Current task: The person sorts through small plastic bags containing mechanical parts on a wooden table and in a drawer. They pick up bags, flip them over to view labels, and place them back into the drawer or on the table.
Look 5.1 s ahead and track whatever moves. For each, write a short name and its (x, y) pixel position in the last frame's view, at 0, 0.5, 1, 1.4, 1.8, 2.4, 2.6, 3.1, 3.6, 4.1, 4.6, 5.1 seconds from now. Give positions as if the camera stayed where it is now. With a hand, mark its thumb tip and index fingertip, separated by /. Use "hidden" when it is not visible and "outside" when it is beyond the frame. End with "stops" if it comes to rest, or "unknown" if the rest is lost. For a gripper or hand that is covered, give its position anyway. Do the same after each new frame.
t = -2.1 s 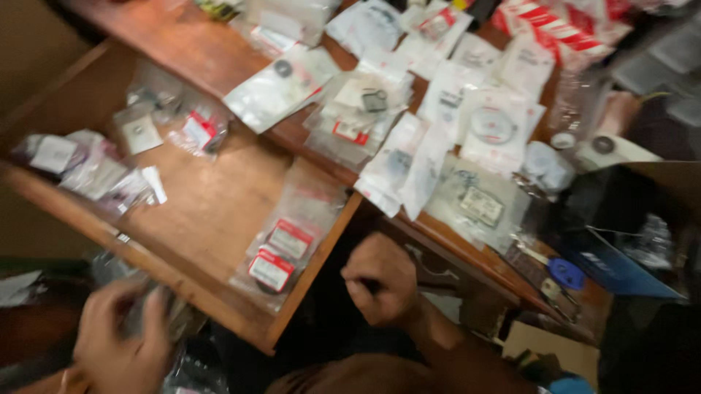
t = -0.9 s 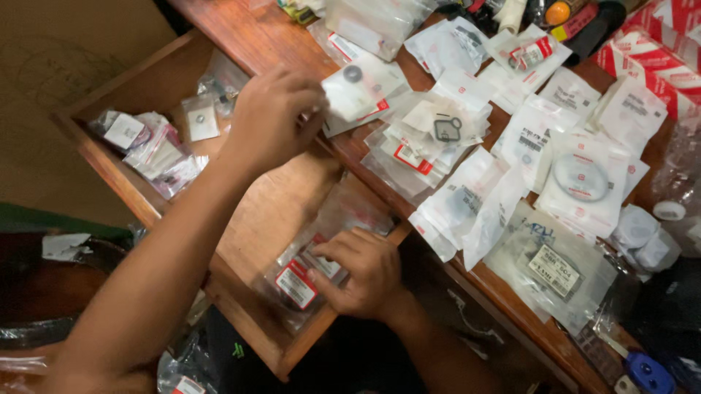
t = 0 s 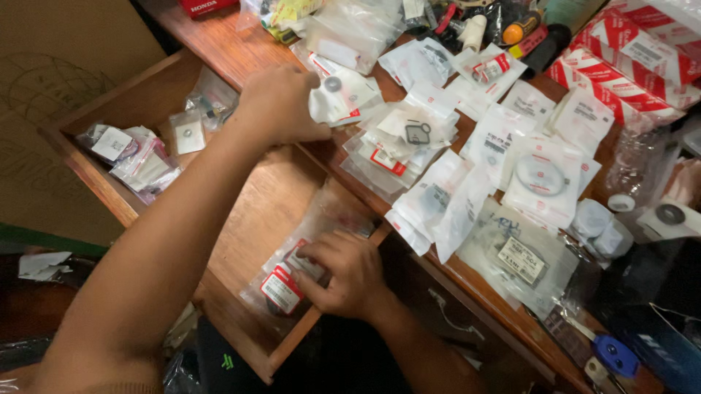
Honda parts bag with black ring seal: (338, 95) (331, 87) (324, 87) (253, 180) (299, 155) (326, 148) (331, 146) (330, 154) (328, 153) (292, 205) (255, 229) (294, 179)
Honda parts bag with black ring seal: (356, 111) (348, 106) (319, 126) (291, 145) (254, 171) (217, 174) (184, 173) (187, 186) (234, 185) (230, 190) (254, 169) (202, 191)
left hand: (325, 131)/(314, 85) (315, 128)/(299, 81) (308, 85)/(305, 58) (245, 169)/(239, 142) (248, 166)/(246, 131) (217, 198)/(218, 174) (206, 202)/(183, 185) (210, 209)/(194, 192) (236, 216)/(244, 208) (224, 212)/(210, 213) (243, 239)/(247, 207) (207, 219)/(204, 204)
right hand: (296, 277)/(304, 254) (291, 271)/(300, 253) (294, 269)/(301, 251) (308, 251)/(323, 232) (307, 190)/(302, 179) (347, 186)/(333, 162) (338, 187)/(338, 172) (350, 192)/(338, 175) (340, 192)/(333, 176) (321, 230)/(318, 227) (292, 246)/(273, 233) (305, 216)/(297, 208)

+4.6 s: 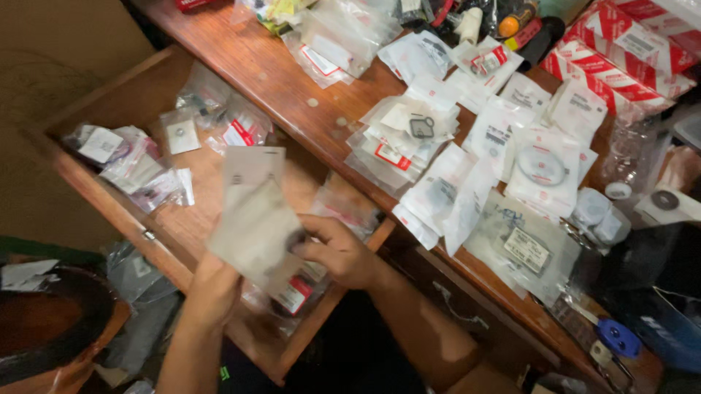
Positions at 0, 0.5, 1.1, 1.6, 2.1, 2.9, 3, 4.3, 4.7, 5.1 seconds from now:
Honda parts bag with black ring seal: (259, 238) (292, 184) (311, 173) (306, 171) (309, 170) (299, 177) (297, 178) (297, 186) (296, 185) (285, 197)
Honda parts bag with black ring seal: (254, 175) (197, 203) (219, 205) (229, 207) (218, 208) (240, 209) (241, 209) (253, 208) (256, 207) (261, 209)
left hand: (244, 247)/(247, 213) (208, 229)/(204, 213) (234, 233)/(228, 215) (239, 234)/(234, 215) (229, 232)/(221, 212) (240, 232)/(230, 223) (240, 232)/(231, 224) (248, 235)/(240, 228) stops
right hand: (296, 252)/(276, 239) (307, 220)/(298, 212) (335, 203)/(319, 188) (326, 205)/(311, 185) (327, 205)/(313, 186) (310, 214)/(300, 198) (307, 217)/(298, 203) (297, 225)/(290, 216) (297, 226)/(289, 212) (294, 230)/(286, 216)

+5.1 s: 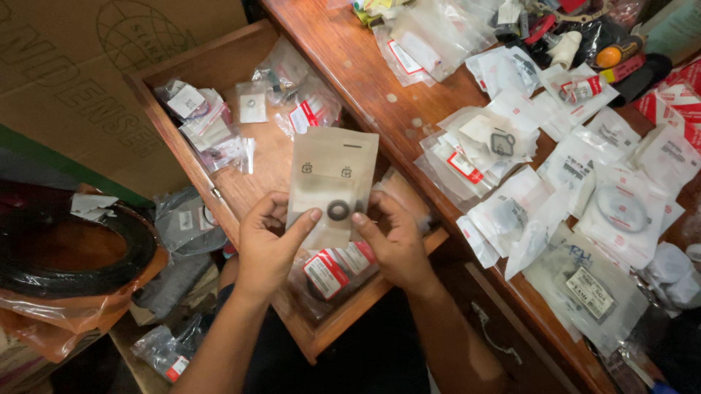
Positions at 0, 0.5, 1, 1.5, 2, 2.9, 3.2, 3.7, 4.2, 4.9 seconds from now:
Honda parts bag with black ring seal: (353, 184) (352, 176) (331, 161) (340, 184) (390, 177) (376, 183) (364, 184) (349, 193) (364, 191) (300, 198)
Honda parts bag with black ring seal: (328, 190) (341, 182) (325, 161) (303, 187) (325, 186) (328, 194) (328, 200) (309, 202) (315, 198) (324, 193)
left hand: (316, 214)/(308, 205) (315, 214)/(290, 196) (333, 226)/(322, 188) (317, 218)/(319, 196) (307, 213)/(313, 198) (318, 223)/(327, 205) (327, 228)/(333, 210) (336, 233)/(331, 201) (327, 222)/(310, 182) (317, 218)/(320, 204)
right hand: (355, 217)/(349, 202) (356, 217)/(357, 199) (347, 240)/(346, 186) (363, 213)/(377, 186) (384, 201)/(383, 188) (372, 203)/(370, 188) (367, 205)/(372, 186) (356, 212)/(362, 188) (363, 212)/(362, 201) (341, 240)/(343, 214)

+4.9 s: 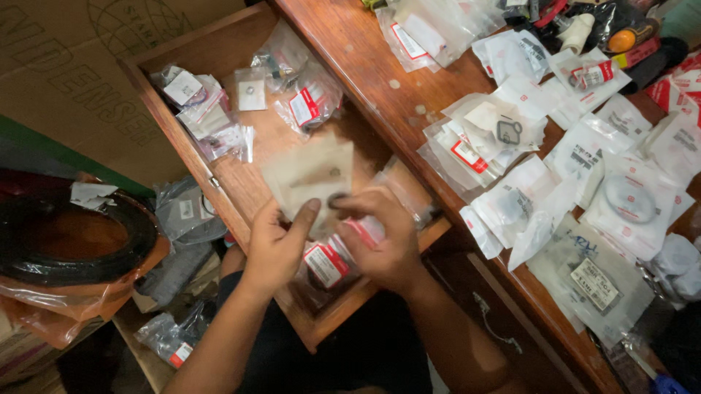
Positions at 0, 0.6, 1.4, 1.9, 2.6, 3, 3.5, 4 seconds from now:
Honda parts bag with black ring seal: (298, 186) (290, 174) (286, 177) (287, 179) (292, 170) (297, 165) (294, 164) (284, 175)
Honda parts bag with black ring seal: (323, 181) (399, 167) (375, 166) (374, 166) (355, 172) (341, 177) (339, 177) (337, 185)
left hand: (316, 206)/(319, 192) (289, 198)/(301, 192) (289, 202)/(301, 195) (265, 197)/(295, 193) (302, 210)/(311, 193) (320, 213)/(316, 188) (318, 211)/(316, 186) (317, 212)/(315, 196)
right hand: (340, 228)/(342, 202) (399, 190)/(406, 179) (385, 200)/(388, 175) (384, 203)/(391, 172) (371, 205)/(379, 179) (361, 209)/(364, 184) (362, 208)/(363, 198) (356, 216)/(355, 208)

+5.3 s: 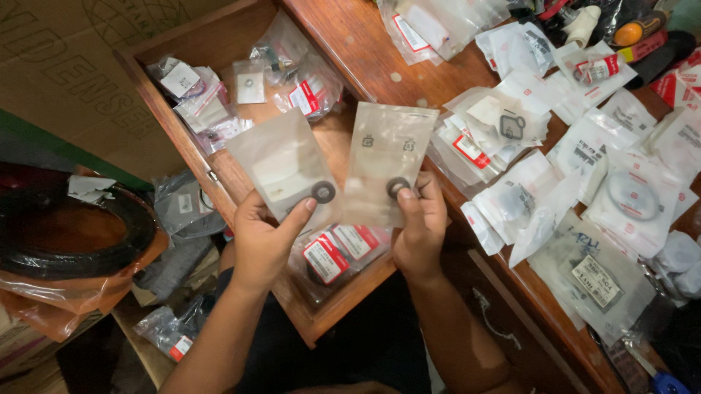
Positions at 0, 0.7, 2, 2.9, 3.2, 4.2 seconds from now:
Honda parts bag with black ring seal: (285, 172) (257, 179) (241, 211) (266, 178) (267, 190) (287, 197)
Honda parts bag with black ring seal: (389, 164) (397, 160) (425, 177) (343, 213) (327, 209) (371, 182)
left hand: (310, 204)/(302, 187) (274, 201)/(282, 176) (263, 194)/(294, 212) (266, 190)/(290, 172) (304, 206)/(297, 186) (273, 199)/(280, 181)
right hand: (406, 192)/(400, 184) (400, 190)/(382, 182) (429, 169)/(395, 199) (366, 214)/(346, 242) (376, 211)/(351, 205) (381, 177)/(389, 168)

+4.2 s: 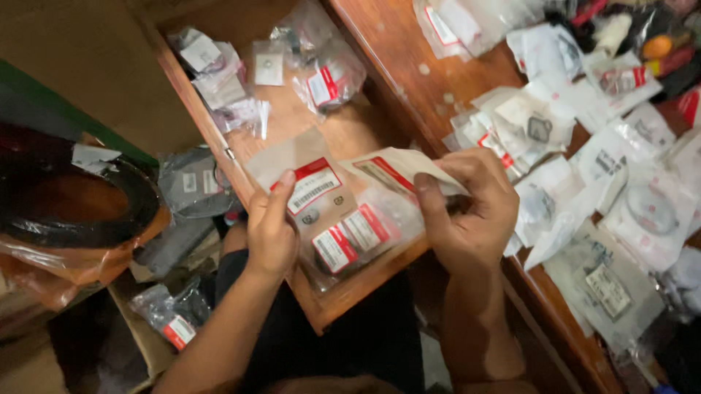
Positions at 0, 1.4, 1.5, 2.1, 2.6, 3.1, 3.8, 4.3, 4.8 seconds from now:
Honda parts bag with black ring seal: (303, 184) (331, 157) (334, 145) (344, 182) (298, 151) (310, 161) (339, 175) (293, 160) (276, 153)
Honda parts bag with black ring seal: (396, 175) (395, 169) (396, 162) (409, 156) (398, 134) (384, 143) (387, 135) (379, 145) (377, 151)
left hand: (290, 185)/(297, 167) (324, 157)/(329, 149) (316, 164)/(321, 154) (324, 156)/(331, 142) (278, 136)/(284, 127) (283, 143)/(289, 122) (320, 161)/(329, 151) (269, 138)/(277, 130) (249, 145)/(260, 123)
right hand: (407, 171)/(418, 163) (406, 171)/(412, 166) (403, 172)/(407, 167) (416, 145)/(425, 116) (422, 151)/(406, 142) (395, 155)/(395, 136) (374, 176)/(372, 151) (382, 161)/(392, 132) (383, 162)/(390, 139)

